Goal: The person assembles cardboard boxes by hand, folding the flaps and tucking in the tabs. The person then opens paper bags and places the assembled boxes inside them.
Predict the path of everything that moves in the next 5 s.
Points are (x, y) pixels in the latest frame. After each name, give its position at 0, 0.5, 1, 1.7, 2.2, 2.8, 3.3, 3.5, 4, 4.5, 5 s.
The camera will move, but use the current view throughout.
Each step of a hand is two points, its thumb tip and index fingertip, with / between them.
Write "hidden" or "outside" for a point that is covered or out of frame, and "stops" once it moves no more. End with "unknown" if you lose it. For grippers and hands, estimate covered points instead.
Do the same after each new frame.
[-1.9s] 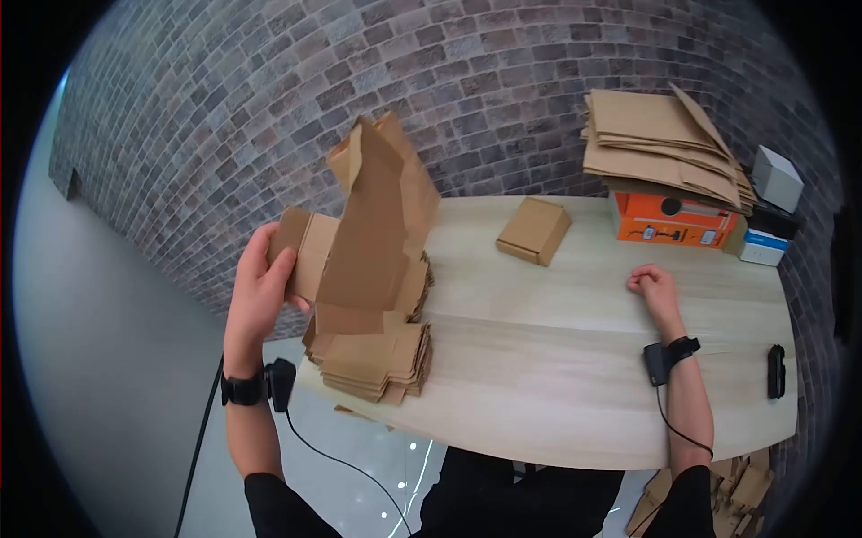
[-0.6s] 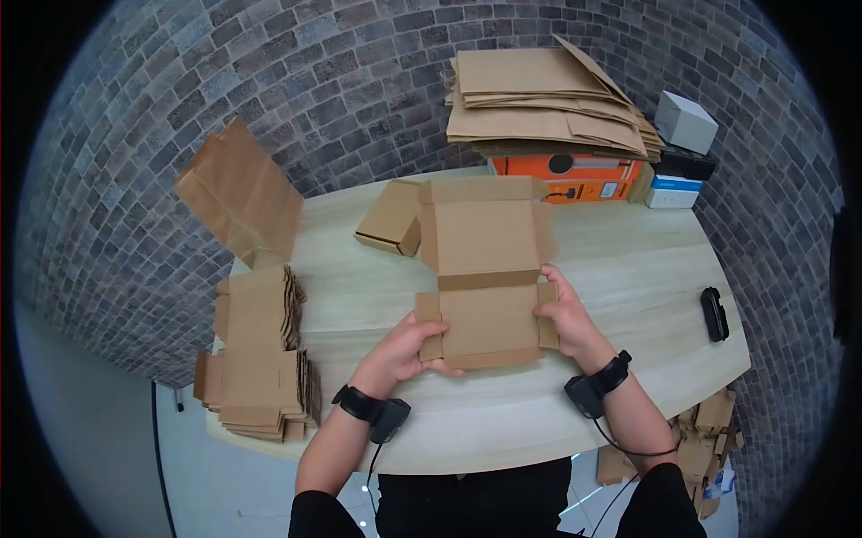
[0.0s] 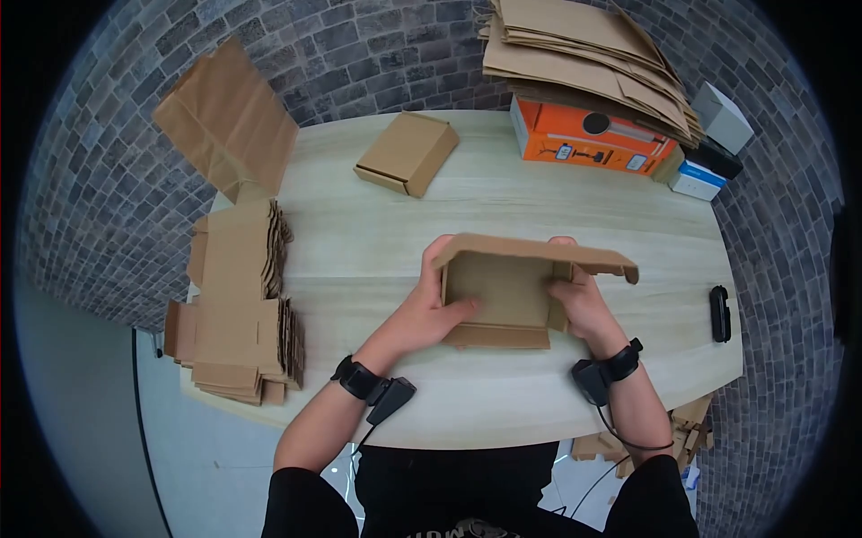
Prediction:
brown cardboard mailer box: (502, 285) (502, 256) (501, 266) (500, 290) (523, 295) (495, 300) (485, 288) (489, 297) (496, 300) (499, 304) (520, 285)
left hand: (469, 299)/(457, 234) (448, 298)/(433, 225) (446, 295)/(441, 230) (446, 295)/(452, 232) (455, 280)/(464, 240) (439, 266)/(452, 246) (422, 256)/(434, 242) (429, 258)/(441, 247) (445, 267)/(457, 252) (450, 265)/(438, 219) (486, 348)/(492, 264)
right hand: (550, 280)/(545, 245) (563, 277)/(561, 223) (561, 282)/(563, 213) (553, 289)/(543, 232) (586, 259)/(548, 229) (563, 271)/(546, 222) (566, 260)/(550, 222) (552, 275)/(543, 227) (545, 269)/(538, 226) (534, 268)/(524, 245) (590, 246)/(537, 265)

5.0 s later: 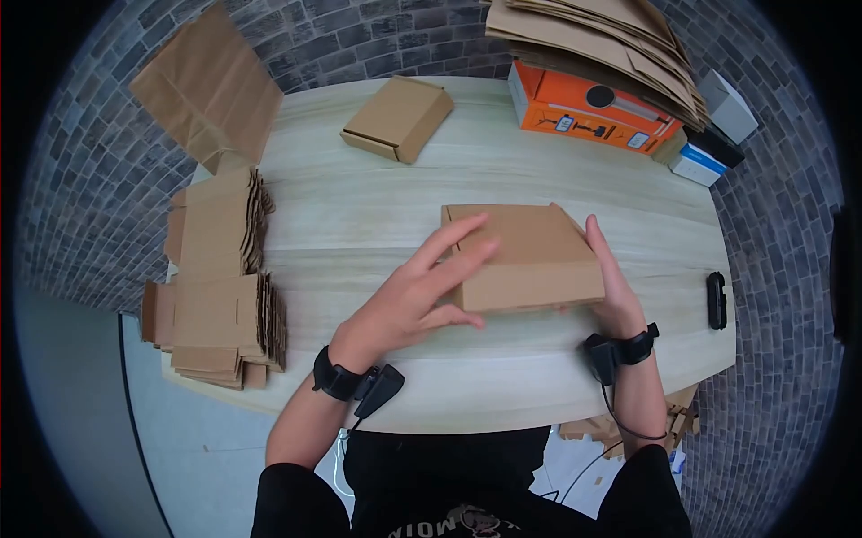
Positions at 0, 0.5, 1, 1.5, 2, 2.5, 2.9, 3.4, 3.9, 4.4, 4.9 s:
brown cardboard mailer box: (523, 258) (501, 253) (510, 241) (517, 246) (512, 229) (510, 236) (512, 238) (511, 241) (512, 241) (510, 241) (513, 248)
left hand: (485, 328)/(495, 235) (451, 256)/(434, 188) (460, 259)/(430, 188) (466, 256)/(447, 190) (452, 241)/(458, 197) (440, 232)/(452, 201) (446, 236)/(455, 206) (444, 238)/(450, 199) (447, 240)/(457, 205) (440, 236)/(456, 208) (436, 232)/(460, 218)
right hand: (596, 220)/(539, 238) (553, 250)/(549, 205) (569, 232)/(593, 192) (576, 235)/(587, 197) (577, 234)/(574, 189) (581, 233)/(574, 183) (582, 236)/(569, 194) (584, 231)/(570, 190) (583, 234)/(569, 197) (578, 248)/(551, 225) (598, 234)/(554, 194)

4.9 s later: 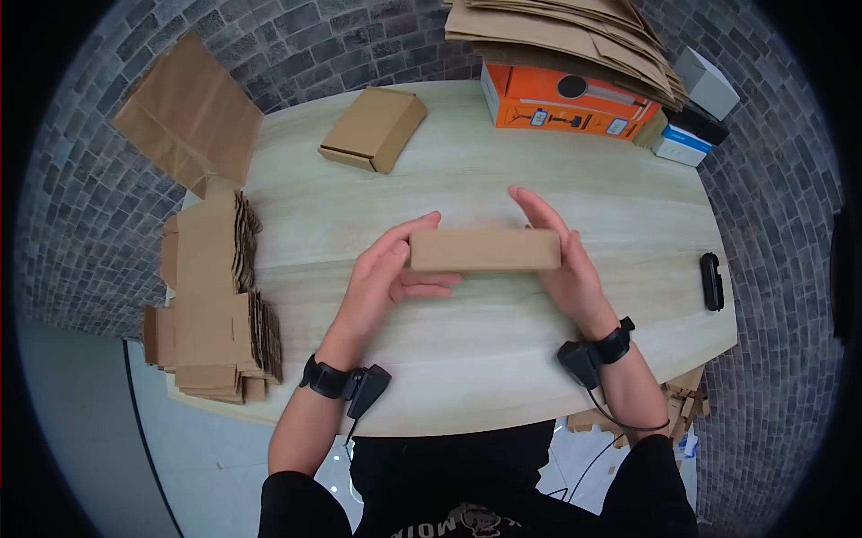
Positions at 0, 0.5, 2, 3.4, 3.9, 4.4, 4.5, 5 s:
brown cardboard mailer box: (485, 249) (484, 255) (445, 217) (376, 104) (373, 108) stops
left hand: (407, 239)/(432, 224) (416, 240)/(434, 225) (395, 219)/(391, 198) (382, 155)/(375, 89) (389, 146)/(376, 86) (376, 135)/(369, 94) (377, 141)/(367, 94) (371, 156)/(371, 99)
right hand: (569, 227)/(524, 191) (565, 238)/(529, 192) (498, 298)/(512, 219) (519, 264)/(523, 225) (519, 265)/(520, 227) unknown

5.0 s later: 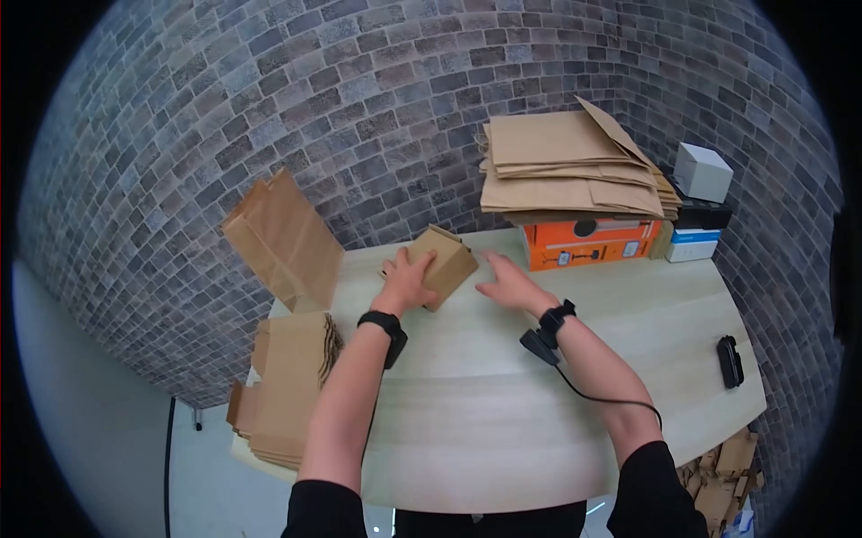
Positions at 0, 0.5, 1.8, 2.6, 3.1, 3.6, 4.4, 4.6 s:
brown cardboard mailer box: (431, 258) (440, 262) (449, 281) (451, 282) (458, 277) (452, 274) stops
brown cardboard mailer box: (450, 278) (450, 278) (454, 308) (455, 306) (461, 299) (456, 299) (450, 303) (450, 303)
left hand: (433, 300)/(432, 254) (429, 302)/(442, 254) (439, 309)/(446, 261) (428, 318)/(448, 266) (434, 307)/(453, 262) (439, 306)/(438, 255) (489, 167)/(507, 151) (491, 162)/(510, 154)
right hand: (478, 290)/(478, 260) (466, 269)/(456, 243) (470, 301)/(468, 249) (478, 302)/(471, 253) (479, 297)/(476, 252) (477, 298)/(473, 249) (495, 300)/(511, 247) (497, 298)/(509, 250)

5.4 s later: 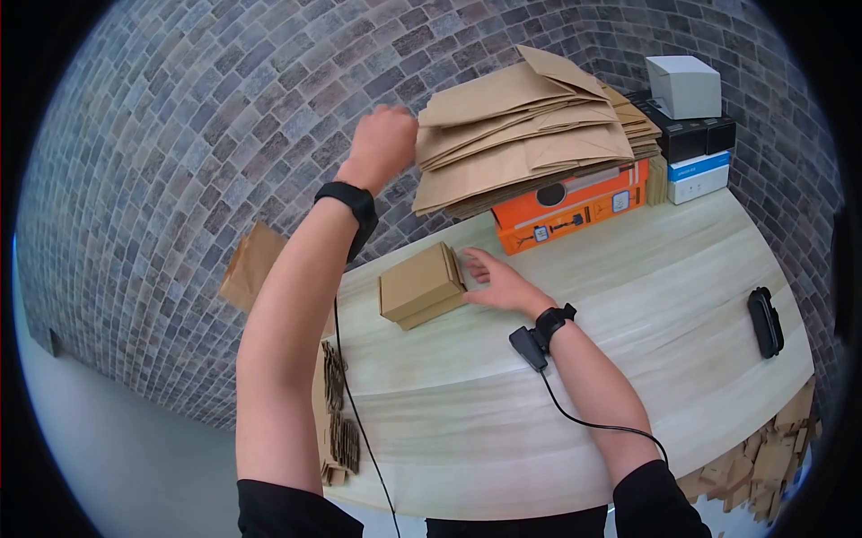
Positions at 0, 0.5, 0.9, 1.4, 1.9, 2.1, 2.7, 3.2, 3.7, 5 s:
brown paper bag: (501, 91) (372, 100) (454, 510) outside (448, 507) (469, 492) (399, 443) (174, 342) (328, 408) (521, 401)
left hand: (401, 136)/(402, 138) (120, 90)/(120, 85) (366, 401)/(410, 377) outside (325, 444)/(347, 452) (329, 419)/(356, 433) (320, 472)/(322, 453) (131, 438)/(141, 444) (186, 428)/(202, 444) (406, 279)/(377, 288)
right hand: (465, 298)/(466, 250) (502, 289)/(502, 280) (489, 391)/(493, 371) (451, 498)/(447, 475) outside/(379, 516) outside/(401, 518) (338, 491)/(370, 506) (102, 467)/(97, 453) (245, 519)/(270, 502) (518, 475)/(492, 421)

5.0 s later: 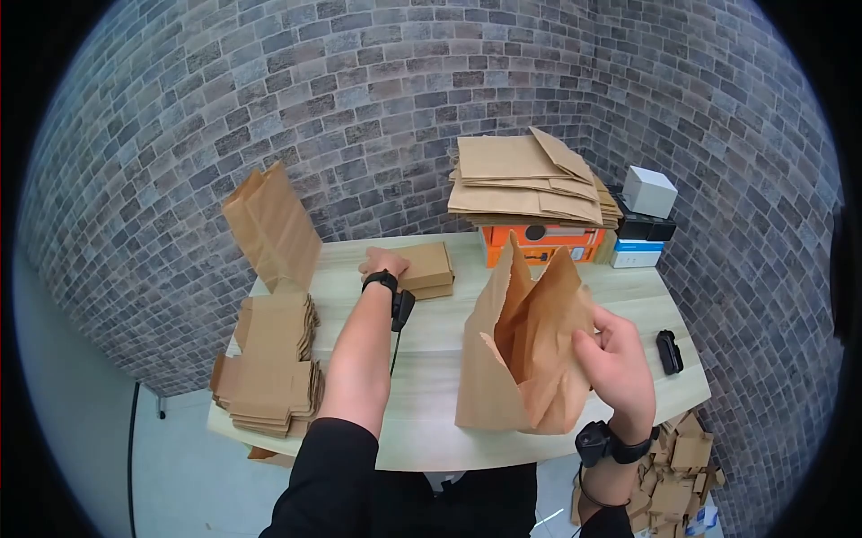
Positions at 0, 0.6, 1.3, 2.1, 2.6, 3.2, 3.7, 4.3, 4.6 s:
brown cardboard mailer box: (419, 265) (423, 243) (470, 291) (502, 326) (523, 346) stops
brown cardboard mailer box: (427, 289) (427, 289) (427, 289) (427, 289) (427, 289) (427, 289) (427, 274) (497, 225) (491, 361)
brown paper bag: (523, 343) (543, 341) (496, 352) (479, 347) (503, 318) (507, 306) (520, 319) (510, 346) (530, 348)
left hand: (408, 259)/(375, 260) (410, 267)/(406, 232) (438, 255)/(422, 224) (546, 297)/(517, 278) (442, 275)/(452, 236) (427, 231)/(420, 233) (416, 300)/(413, 264) (429, 205)/(451, 161) (467, 408)/(485, 347)
right hand: (576, 332)/(557, 309) (587, 324)/(567, 295) (548, 303)/(525, 275) (558, 313)/(547, 279) (582, 292)/(572, 257) (582, 289)/(562, 269) (591, 291)/(571, 268) (585, 325)/(573, 281) (593, 375)/(601, 315)

